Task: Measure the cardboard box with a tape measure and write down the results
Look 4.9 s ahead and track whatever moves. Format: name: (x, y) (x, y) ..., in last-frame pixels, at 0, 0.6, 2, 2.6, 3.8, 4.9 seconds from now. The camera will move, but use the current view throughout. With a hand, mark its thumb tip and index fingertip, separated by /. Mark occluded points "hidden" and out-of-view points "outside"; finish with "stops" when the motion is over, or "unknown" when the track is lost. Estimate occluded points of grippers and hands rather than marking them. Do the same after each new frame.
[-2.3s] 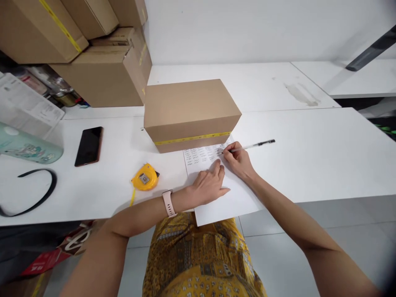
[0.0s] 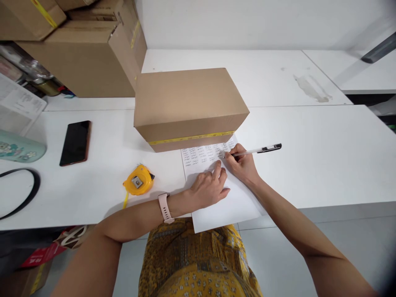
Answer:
black and white pen: (252, 152) (252, 152) (253, 150) (254, 150) hidden (263, 167)
yellow tape measure: (139, 181) (139, 181) (139, 181) (139, 181) (147, 185) (98, 108)
left hand: (226, 189)/(221, 171) (227, 189)/(222, 171) (227, 189)/(221, 170) (227, 189)/(221, 169) (155, 193)/(147, 175) (88, 102)/(105, 98)
right hand: (223, 154)/(231, 158) (224, 153)/(232, 158) (227, 153)/(233, 157) (227, 153)/(233, 157) (267, 149)/(259, 141) (238, 82)/(247, 84)

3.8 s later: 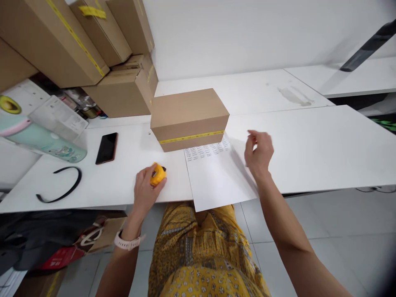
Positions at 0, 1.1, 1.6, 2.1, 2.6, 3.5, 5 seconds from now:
yellow tape measure: (158, 175) (130, 118) (134, 110) (136, 110) (192, 170) (211, 147) (199, 173)
left hand: (164, 180)/(158, 166) (127, 114)/(135, 112) (133, 103)/(140, 106) (134, 103)/(142, 106) (195, 165)/(198, 157) (223, 135)/(215, 141) (210, 183)/(202, 165)
right hand: (248, 140)/(242, 135) (222, 96)/(228, 97) (215, 99)/(212, 106) (214, 100)/(217, 107) (195, 82)/(197, 90) (190, 88)/(196, 95) (212, 80)/(207, 85)

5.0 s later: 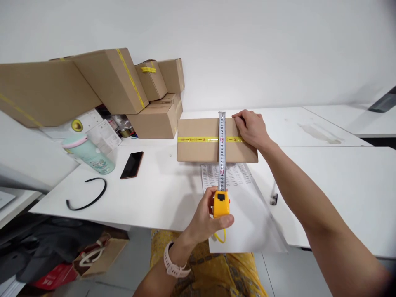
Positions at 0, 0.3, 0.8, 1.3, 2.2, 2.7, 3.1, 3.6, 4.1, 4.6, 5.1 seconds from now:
black and white pen: (274, 193) (274, 193) (274, 193) (274, 193) (274, 193) (274, 193) (274, 193) (276, 188) (306, 188) (269, 186) (269, 179)
yellow tape measure: (221, 205) (225, 209) (225, 209) (225, 211) (221, 232) (221, 234) (216, 232) (180, 199) (174, 191) stops
left hand: (235, 219)/(224, 196) (239, 224)/(229, 200) (240, 227)/(226, 198) (238, 230)/(226, 199) (232, 255)/(221, 212) (229, 261)/(226, 217) (225, 259)/(211, 203) (187, 208)/(173, 184) (198, 198)/(200, 187) (252, 220)/(247, 196) (252, 216)/(247, 196)
right hand: (237, 117)/(232, 121) (235, 118)/(223, 114) (236, 121)/(221, 117) (232, 120)/(221, 116) (267, 129)/(243, 129) (273, 140)/(283, 135) (265, 178)/(272, 160) (271, 180)/(280, 183) (297, 185)/(293, 176) (249, 177)/(247, 175) (243, 177)/(250, 181)

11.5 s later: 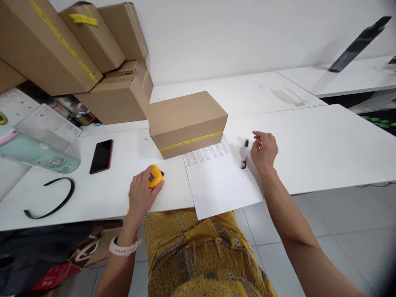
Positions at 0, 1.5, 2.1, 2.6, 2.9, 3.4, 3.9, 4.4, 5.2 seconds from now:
yellow tape measure: (155, 177) (128, 127) (130, 120) (130, 119) (190, 192) (208, 150) (191, 164) (144, 147) (201, 185)
left hand: (159, 180)/(152, 168) (129, 121)/(136, 126) (129, 113)/(135, 119) (131, 116)/(138, 119) (196, 191)/(195, 174) (214, 136)/(212, 145) (198, 160)/(188, 151) (145, 141)/(144, 136) (209, 186)/(202, 172)
right hand: (260, 143)/(251, 134) (218, 96)/(219, 104) (210, 102)/(215, 109) (214, 95)/(217, 103) (189, 88)/(194, 98) (178, 96)/(185, 97) (199, 68)/(196, 81) (215, 90)/(215, 97) (210, 84)/(199, 82)

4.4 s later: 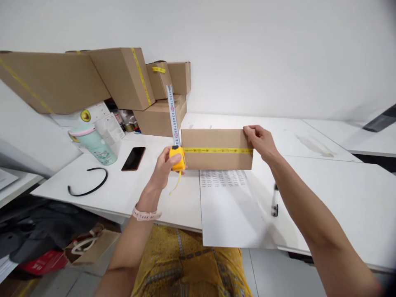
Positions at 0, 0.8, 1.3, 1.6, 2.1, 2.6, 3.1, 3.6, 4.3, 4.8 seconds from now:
black and white pen: (275, 200) (275, 200) (275, 200) (275, 200) (275, 200) (275, 200) (275, 200) (276, 198) (291, 192) (278, 186)
yellow tape measure: (177, 158) (217, 205) (221, 205) (221, 204) (218, 228) (218, 229) (215, 238) (196, 148) (198, 136) (198, 136)
cardboard box with yellow tape stripe: (217, 149) (216, 142) (216, 141) (216, 141) (211, 157) (218, 147) stops
left hand: (183, 154)/(179, 150) (227, 207)/(220, 193) (231, 211)/(223, 195) (230, 211)/(223, 195) (225, 250)/(222, 215) (225, 250)/(223, 216) (219, 261)/(209, 205) (205, 159)/(198, 137) (247, 218)/(245, 210) (252, 222)/(248, 200)
right hand: (244, 127)/(242, 132) (240, 122)/(231, 118) (236, 125)/(224, 120) (238, 123)/(225, 121) (230, 151)/(235, 141) (276, 137)/(251, 137) (249, 203)/(249, 212) (270, 188)/(279, 191) (274, 181)/(273, 191) (254, 178)/(254, 186)

